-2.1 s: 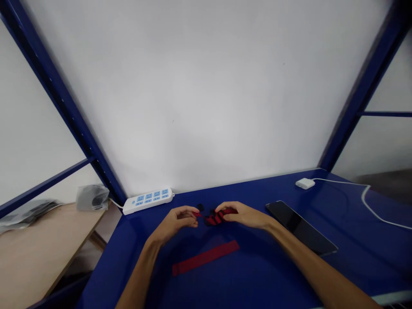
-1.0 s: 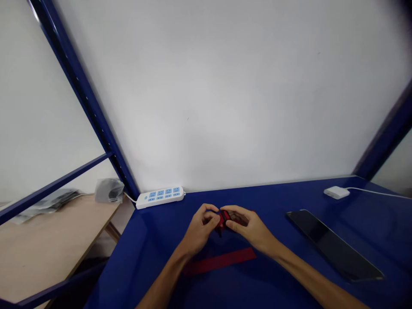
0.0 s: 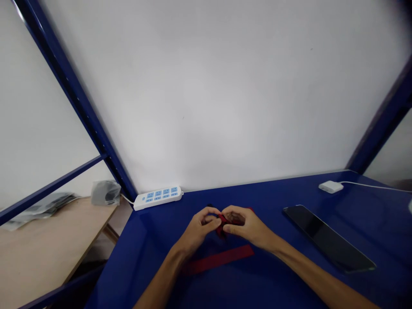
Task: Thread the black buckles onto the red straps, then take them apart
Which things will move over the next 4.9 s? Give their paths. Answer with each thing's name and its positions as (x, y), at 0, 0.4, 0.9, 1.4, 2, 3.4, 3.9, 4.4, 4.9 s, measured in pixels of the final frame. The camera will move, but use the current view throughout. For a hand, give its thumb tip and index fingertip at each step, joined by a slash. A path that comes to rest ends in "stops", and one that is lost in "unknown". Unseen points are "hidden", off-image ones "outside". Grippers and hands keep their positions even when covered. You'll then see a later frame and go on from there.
red strap with black buckles: (221, 222) (220, 225) (234, 224) (232, 222) (231, 222) (227, 216) (233, 218) (241, 234) (248, 234)
left hand: (221, 219)/(221, 216) (221, 218)/(220, 220) (217, 214)/(209, 210) (221, 217)/(218, 217) (221, 215)/(216, 214) (222, 219)/(220, 218) (223, 224)/(216, 226) (226, 232)/(223, 230) (194, 211)/(194, 214)
right hand: (222, 228)/(222, 221) (223, 229)/(221, 224) (221, 234)/(223, 223) (220, 232)/(220, 220) (220, 227)/(220, 218) (229, 212)/(225, 210) (238, 207)/(233, 205) (259, 233)/(250, 227) (247, 214)/(260, 219)

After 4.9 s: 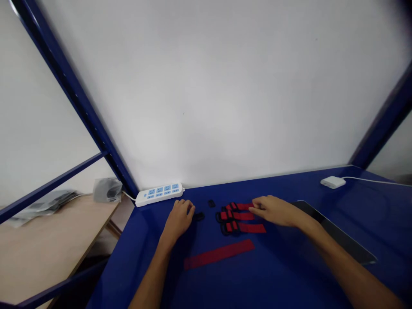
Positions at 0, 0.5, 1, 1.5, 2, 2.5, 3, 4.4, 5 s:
red strap: (219, 254) (219, 254) (219, 254) (219, 254) (231, 265) (238, 241) (217, 247) (228, 219) (226, 216)
black slider buckle: (211, 203) (211, 203) (222, 209) (237, 205) (235, 206) (235, 211) (232, 214) (226, 216) (227, 215)
left hand: (195, 207)/(195, 210) (205, 213)/(205, 211) (225, 214)/(223, 206) (244, 252)/(241, 242) (241, 252)/(240, 243) (237, 243)/(235, 240) (232, 216)/(229, 214) (227, 214)/(222, 217) (225, 208)/(223, 219)
right hand: (248, 210)/(261, 214) (230, 208)/(240, 219) (228, 206)/(229, 214) (237, 199)/(239, 207) (238, 200)/(241, 208) (236, 204)/(239, 213) (233, 211)/(236, 217) (229, 216)/(229, 219) (227, 216)/(228, 216)

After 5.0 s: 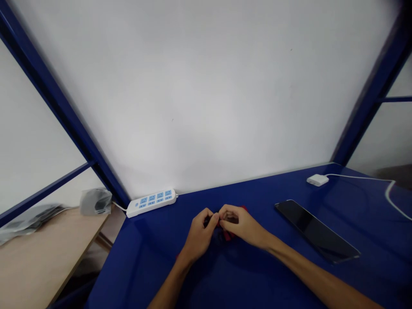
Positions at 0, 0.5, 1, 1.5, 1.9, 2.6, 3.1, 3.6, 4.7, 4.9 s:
red strap: (218, 222) (218, 221) (221, 214) (225, 251) (216, 234) (241, 245) (239, 243) (238, 245) (211, 231) (209, 225)
black slider buckle: (219, 220) (219, 219) (216, 217) (235, 250) (258, 253) (253, 248) (248, 247) (247, 250) (222, 237) (224, 232)
black loop buckle: (197, 226) (197, 226) (197, 226) (197, 226) (197, 226) (208, 224) (216, 218) (218, 218) (193, 219) (191, 217)
left hand: (217, 213)/(215, 224) (227, 223)/(221, 221) (224, 223)/(217, 218) (207, 253)/(208, 241) (221, 240)/(218, 231) (210, 227)/(211, 223) (216, 221)/(211, 213) (218, 217)/(218, 215) (194, 213)/(192, 218) (193, 210)/(191, 215)
right hand: (219, 221)/(220, 221) (224, 217)/(228, 221) (231, 205)/(236, 209) (245, 229)/(256, 231) (220, 240)/(221, 239) (217, 223)/(225, 231) (222, 214)/(228, 222) (223, 219)/(231, 228) (221, 248)/(222, 236) (221, 242)/(223, 232)

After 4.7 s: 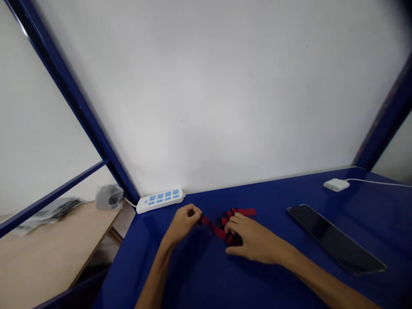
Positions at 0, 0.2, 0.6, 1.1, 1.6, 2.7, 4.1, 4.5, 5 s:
red strap: (218, 231) (216, 226) (212, 218) (220, 220) (223, 221) (225, 219) (230, 225) (230, 232) (226, 230)
black slider buckle: (229, 239) (231, 233) (228, 221) (224, 217) (225, 220) (227, 218) (225, 225) (223, 231) (222, 229)
black loop buckle: (200, 219) (198, 217) (212, 220) (220, 230) (218, 234) hidden hidden hidden hidden
left hand: (201, 213)/(199, 217) (200, 210)/(198, 214) (194, 200)/(191, 207) (216, 215)/(213, 214) (220, 216)/(219, 214) (223, 217)/(224, 212) (222, 222)/(222, 219) (225, 224)/(221, 220) (223, 223)/(217, 220)
right hand: (228, 249)/(229, 238) (228, 243)/(230, 234) (227, 227)/(225, 222) (226, 222)/(222, 214) (224, 225)/(220, 216) (224, 224)/(222, 217) (223, 233)/(223, 225) (221, 241)/(222, 233) (220, 237)/(219, 228)

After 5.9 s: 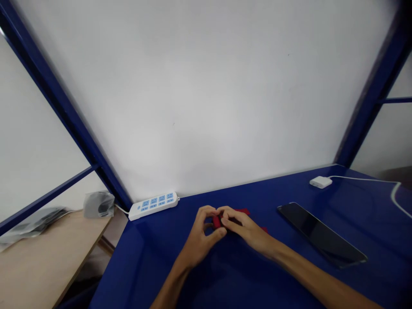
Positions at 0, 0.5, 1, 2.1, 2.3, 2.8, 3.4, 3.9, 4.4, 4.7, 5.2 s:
red strap: (218, 221) (220, 218) (223, 217) (230, 244) (230, 244) (230, 244) (230, 244) (217, 253) (218, 242) (220, 251) (209, 244)
black slider buckle: (219, 220) (215, 218) (215, 220) (222, 247) (222, 247) (222, 247) (222, 247) (214, 232) (215, 226) stops
black loop buckle: hidden (218, 234) (203, 224) hidden hidden (211, 248) (211, 245) (207, 237) hidden hidden hidden
left hand: (224, 227)/(218, 213) (219, 224)/(215, 217) (218, 226)/(213, 222) (216, 268)/(219, 245) (222, 274)/(225, 249) (191, 264)/(191, 243) (219, 253)/(214, 243) (213, 233)/(217, 234) (211, 230)/(215, 227) (211, 232)/(215, 231) (211, 231)/(215, 228)
right hand: (222, 218)/(228, 229) (224, 213)/(229, 223) (232, 210)/(232, 205) (229, 229)/(227, 211) (214, 234)/(214, 216) (247, 248)/(244, 228) (248, 249)/(245, 228) (215, 226)/(223, 239) (212, 219)/(220, 237) (214, 227)/(221, 243) (213, 221)/(214, 239)

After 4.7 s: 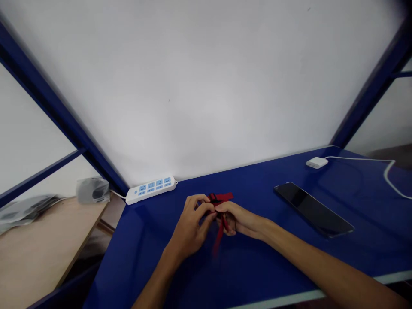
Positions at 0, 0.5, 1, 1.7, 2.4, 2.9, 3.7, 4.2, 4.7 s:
red strap: (220, 228) (209, 223) (215, 207) (209, 208) (208, 215) (208, 244) (216, 194) (272, 186) (210, 238)
black slider buckle: (215, 209) (214, 207) (213, 205) (215, 212) (213, 213) (212, 214) (196, 203) stops
black loop buckle: hidden hidden (211, 215) (210, 216) hidden hidden (188, 205) (189, 203) hidden
left hand: (212, 212)/(215, 211) (211, 211)/(215, 208) (208, 209)/(209, 207) (202, 205)/(200, 208) (192, 202)/(195, 203) (222, 222)/(222, 206) (202, 209)/(199, 201) (197, 206)/(195, 198) (189, 204)/(197, 199)
right hand: (215, 207)/(222, 222) (213, 202)/(214, 218) (213, 199)/(216, 217) (216, 202)/(219, 219) (218, 206)/(226, 219) (211, 211)/(218, 217) (231, 183)/(241, 188) (259, 173)/(276, 187) (226, 239)/(217, 236)

